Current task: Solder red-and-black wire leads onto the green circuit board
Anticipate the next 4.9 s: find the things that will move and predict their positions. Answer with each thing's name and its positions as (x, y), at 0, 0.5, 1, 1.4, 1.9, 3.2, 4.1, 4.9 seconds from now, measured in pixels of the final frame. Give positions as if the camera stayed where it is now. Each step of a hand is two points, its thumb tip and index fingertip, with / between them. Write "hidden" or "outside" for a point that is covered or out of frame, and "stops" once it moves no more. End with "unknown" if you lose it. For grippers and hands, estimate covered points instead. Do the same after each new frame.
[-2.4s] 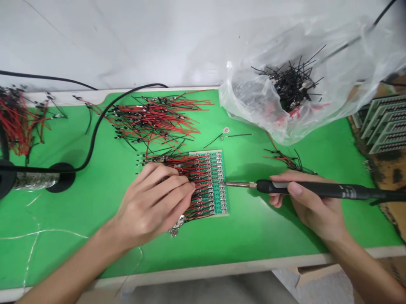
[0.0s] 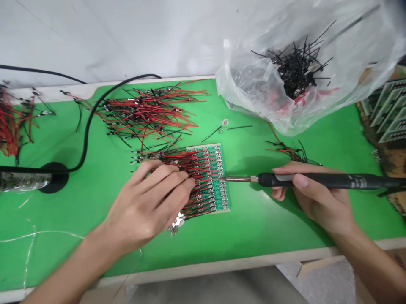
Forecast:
left hand: (187, 192)/(195, 184) (186, 194)/(194, 184) (186, 195)/(194, 184) (185, 194)/(194, 184) (184, 195)/(194, 184) (171, 207)/(189, 191) (180, 198)/(190, 188) (179, 200)/(190, 189)

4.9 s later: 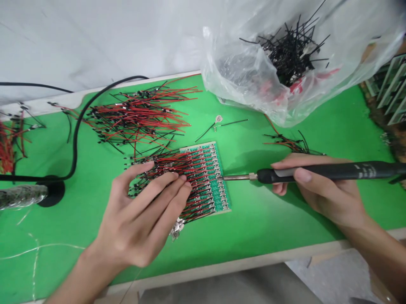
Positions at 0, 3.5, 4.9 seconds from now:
black soldering iron: (306, 173) (310, 183) (316, 190)
left hand: (176, 204)/(187, 193) (183, 199)/(188, 191) (182, 199)/(187, 192)
right hand: (295, 173)/(277, 165) (291, 185)/(275, 175) (304, 190)/(283, 179)

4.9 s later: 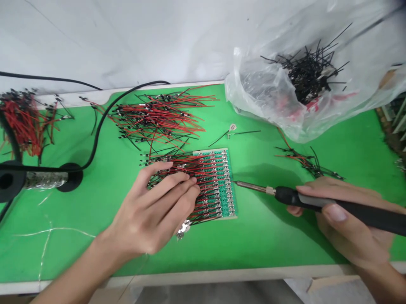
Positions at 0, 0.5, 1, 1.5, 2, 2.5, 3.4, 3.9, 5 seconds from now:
black soldering iron: (329, 206) (317, 196) (308, 187) (324, 181) (318, 172) (315, 175) (330, 177) (319, 180) (328, 170)
left hand: (192, 199)/(198, 193) (181, 204)/(196, 198) (180, 208)/(197, 201) (190, 196)/(198, 192) stops

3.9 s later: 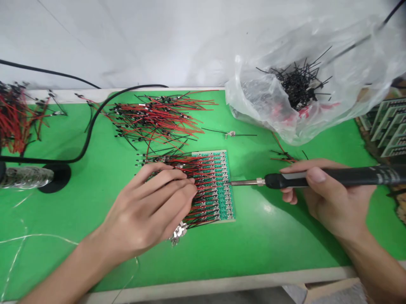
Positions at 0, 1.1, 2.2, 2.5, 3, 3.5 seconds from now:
black soldering iron: (313, 178) (322, 168) (319, 179) (318, 182) (310, 186) (311, 185)
right hand: (302, 173)/(286, 173) (313, 158)/(297, 162) unknown

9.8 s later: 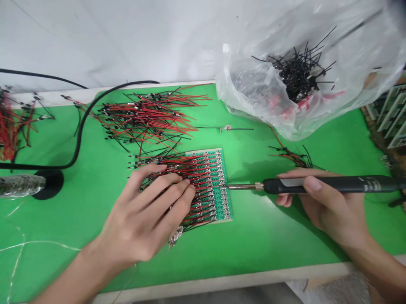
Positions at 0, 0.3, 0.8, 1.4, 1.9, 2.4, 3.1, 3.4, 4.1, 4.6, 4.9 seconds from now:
black soldering iron: (312, 185) (313, 184) (319, 188) (333, 187) (332, 189) (332, 187) (318, 179) (314, 179) (316, 175) (314, 176) (311, 176)
red-and-black wire lead: hidden hidden hidden hidden hidden hidden hidden (81, 71) (133, 114) (170, 157) (170, 155)
left hand: (187, 202)/(193, 193) (188, 201)/(193, 193) (184, 199)/(193, 192) (180, 202)/(198, 193) (186, 246)/(191, 174) (195, 224)/(199, 170) (157, 137)/(163, 138) (102, 90)/(101, 91) (142, 114)/(136, 117) (165, 137)/(155, 136) (168, 135)/(156, 135)
right hand: (301, 179)/(281, 176) (302, 179)/(283, 176) (316, 183)/(295, 179) (319, 183)/(298, 179) (320, 185)/(294, 182) (322, 182)/(294, 182) (300, 176)/(281, 178) (302, 174)/(283, 176) (300, 171)/(281, 173) stops

